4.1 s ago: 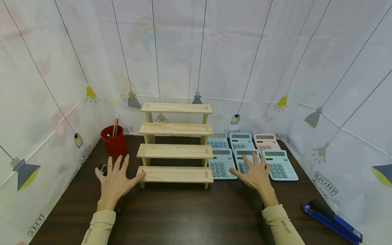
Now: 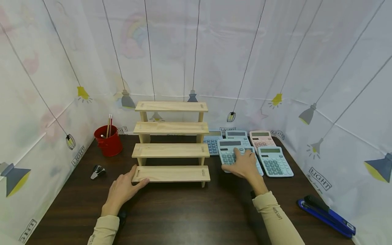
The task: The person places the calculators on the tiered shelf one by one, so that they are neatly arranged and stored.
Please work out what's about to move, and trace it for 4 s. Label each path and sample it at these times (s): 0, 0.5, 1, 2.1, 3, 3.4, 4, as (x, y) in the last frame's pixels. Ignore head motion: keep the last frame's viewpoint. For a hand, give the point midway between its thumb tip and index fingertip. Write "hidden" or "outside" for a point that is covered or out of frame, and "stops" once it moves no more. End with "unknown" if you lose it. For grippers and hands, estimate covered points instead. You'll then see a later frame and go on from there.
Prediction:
light blue calculator: (232, 154) (235, 141) (227, 126) (209, 106) (196, 103) (190, 104) (178, 103)
right hand: (234, 155) (237, 142) (230, 128) (212, 108) (200, 106) (198, 109) (189, 109)

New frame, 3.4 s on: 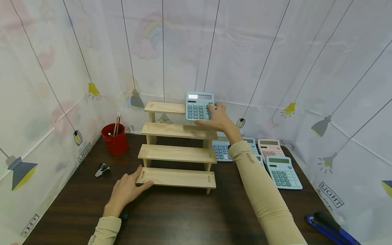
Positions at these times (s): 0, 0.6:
light blue calculator: (200, 107) (188, 106)
right hand: (208, 113) (198, 113)

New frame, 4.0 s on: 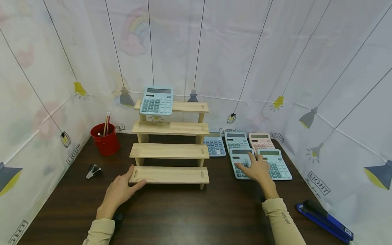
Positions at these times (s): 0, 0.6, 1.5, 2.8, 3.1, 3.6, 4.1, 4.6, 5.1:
light blue calculator: (245, 163) (245, 163) (242, 164) (242, 158) (239, 150) (232, 136) (225, 122) (213, 111) (207, 107)
right hand: (248, 156) (249, 160) (247, 163) (247, 159) (245, 151) (239, 138) (232, 125) (220, 115) (215, 110)

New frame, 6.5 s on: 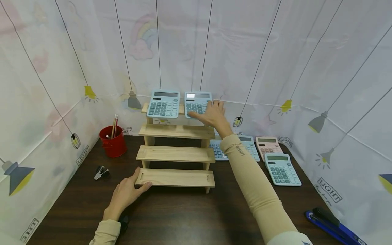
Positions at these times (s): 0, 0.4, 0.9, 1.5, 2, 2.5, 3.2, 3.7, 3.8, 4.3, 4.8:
right hand: (206, 107) (203, 106) (208, 106) (227, 121) (254, 138) (275, 154) (288, 166) (288, 167) stops

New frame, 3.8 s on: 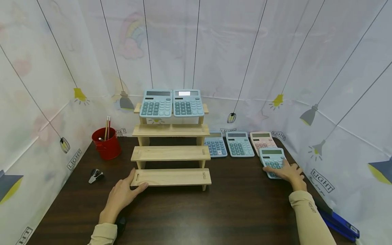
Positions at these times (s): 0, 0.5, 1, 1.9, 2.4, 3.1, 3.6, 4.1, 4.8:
light blue calculator: (274, 163) (275, 165) (274, 161) (256, 148) (230, 138) (211, 134) (206, 133) (198, 134) (190, 132)
right hand: (281, 162) (281, 164) (280, 162) (260, 149) (237, 140) (220, 136) (215, 136) (207, 138) (198, 134)

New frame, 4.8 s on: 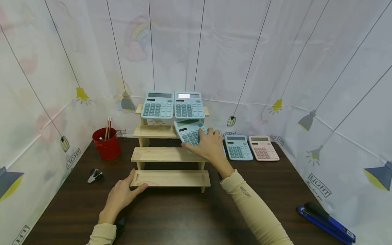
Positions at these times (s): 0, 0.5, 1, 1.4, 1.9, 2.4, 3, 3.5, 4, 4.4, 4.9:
light blue calculator: (191, 134) (187, 134) (181, 134) (174, 133) (164, 131) (157, 129) stops
right hand: (198, 136) (193, 137) (190, 139) (183, 140) (173, 137) (166, 133) (167, 133) (185, 139) (215, 137) (225, 140) (223, 146)

